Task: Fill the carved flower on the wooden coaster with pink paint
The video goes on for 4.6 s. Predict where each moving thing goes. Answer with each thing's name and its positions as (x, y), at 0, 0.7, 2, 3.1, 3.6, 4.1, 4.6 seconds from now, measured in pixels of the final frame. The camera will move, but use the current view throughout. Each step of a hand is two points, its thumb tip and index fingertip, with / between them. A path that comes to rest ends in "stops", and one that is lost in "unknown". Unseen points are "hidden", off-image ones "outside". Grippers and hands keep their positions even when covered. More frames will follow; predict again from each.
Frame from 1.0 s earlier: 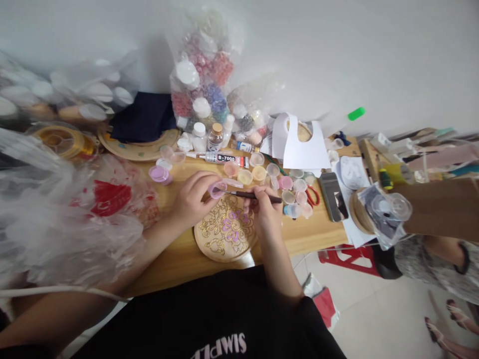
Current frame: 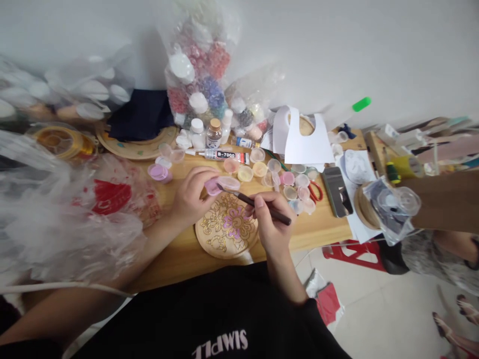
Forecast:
palette knife with dark handle: (251, 201) (339, 224) (293, 217) (280, 237) stops
small lidded cup of pink paint: (214, 186) (245, 183) (215, 177) (210, 173) stops
left hand: (220, 184)/(220, 176) (254, 185)/(276, 168) (219, 180)/(218, 170) (212, 181)/(212, 165) stops
right hand: (255, 194)/(249, 203) (336, 212)/(328, 235) (303, 208)/(295, 218) (286, 235)/(281, 238) stops

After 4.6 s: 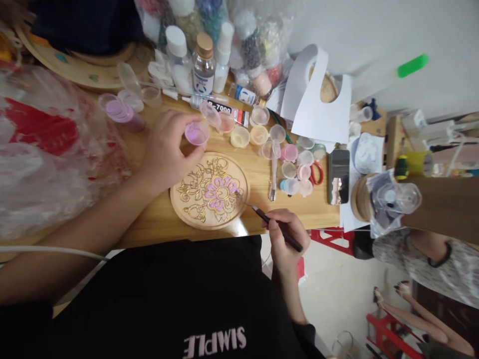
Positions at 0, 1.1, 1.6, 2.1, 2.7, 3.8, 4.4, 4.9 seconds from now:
palette knife with dark handle: (266, 217) (269, 220) (267, 220) (272, 217) (277, 199) (284, 204) (280, 204) (277, 202)
small lidded cup of lilac paint: (117, 109) (117, 109) (117, 109) (117, 109) (117, 109) (159, 133) (166, 131) (171, 131)
left hand: (197, 145)/(201, 120) (197, 145)/(201, 121) (198, 146)/(200, 122) (199, 144)/(201, 122) (202, 146)/(203, 125) (161, 140)/(151, 129) (162, 138)/(164, 126) (161, 136)/(172, 130)
right hand: (270, 218)/(265, 221) (273, 220)/(267, 222) (271, 219)/(265, 222) (277, 214)/(272, 219) (293, 191)/(284, 198) (303, 195)/(288, 204) (297, 194)/(284, 205) (295, 192)/(282, 202)

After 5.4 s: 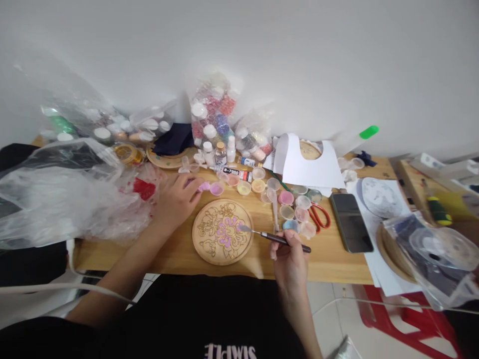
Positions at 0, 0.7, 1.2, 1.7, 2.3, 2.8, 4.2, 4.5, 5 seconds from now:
small lidded cup of lilac paint: (203, 186) (204, 186) (205, 187) (206, 187) (206, 186) (207, 186) (208, 186) (207, 186) (194, 182)

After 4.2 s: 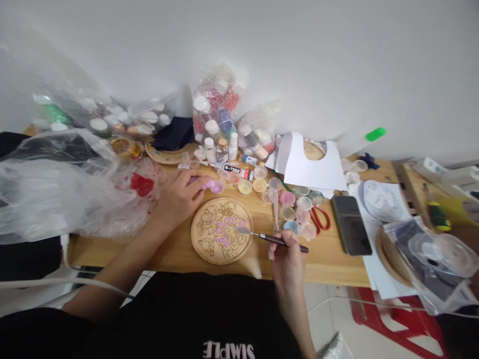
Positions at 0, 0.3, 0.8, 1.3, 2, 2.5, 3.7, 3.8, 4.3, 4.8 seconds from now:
palette knife with dark handle: (272, 238) (271, 239) (271, 238) (269, 236) (271, 237) (293, 238) (267, 239) (267, 239) (272, 243) (269, 245)
small lidded cup of pink paint: (217, 186) (217, 186) (217, 186) (217, 186) (217, 187) (219, 187) (198, 166) (199, 168) stops
small lidded cup of lilac paint: (208, 183) (208, 184) (194, 179) (184, 175) (182, 173) (182, 173) hidden hidden hidden hidden
left hand: (200, 184)/(208, 178) (199, 186)/(208, 180) (200, 184)/(194, 176) (190, 180)/(182, 170) (216, 193)/(218, 183) (222, 190)/(223, 178) (213, 160)/(212, 149) (213, 162)/(213, 149) (219, 165)/(209, 146) (219, 166)/(214, 149)
right hand: (282, 229)/(278, 241) (281, 229)/(277, 241) (280, 228)/(277, 239) (280, 227)/(276, 238) (282, 227)/(277, 239) (326, 236)/(304, 241) (262, 216)/(241, 226) (266, 216)/(248, 235) (265, 217)/(247, 233) (285, 214)/(256, 238)

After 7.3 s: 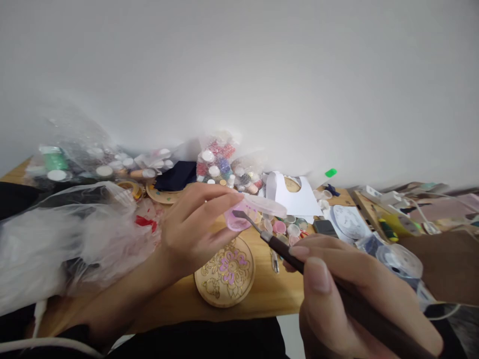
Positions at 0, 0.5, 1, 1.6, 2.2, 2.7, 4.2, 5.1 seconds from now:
palette knife with dark handle: (299, 263) (300, 265) (304, 265) (295, 235) (291, 236) (290, 249) (270, 287) (271, 287)
small lidded cup of pink paint: (238, 217) (239, 219) (241, 217) (240, 214) (246, 217) (241, 217) (224, 215) (223, 216)
left hand: (239, 209)/(247, 201) (242, 213)/(255, 201) (245, 211)/(254, 203) (243, 209)/(244, 201) (252, 217)/(249, 203) (243, 222)/(244, 211) (232, 225)/(222, 210) (228, 229)/(223, 212)
right hand: (298, 246)/(286, 271) (303, 249)/(288, 270) (294, 251)/(290, 271) (297, 223)/(293, 238) (299, 229)/(297, 239) (309, 248)/(306, 255) (271, 286)/(268, 287) (272, 286)/(269, 288)

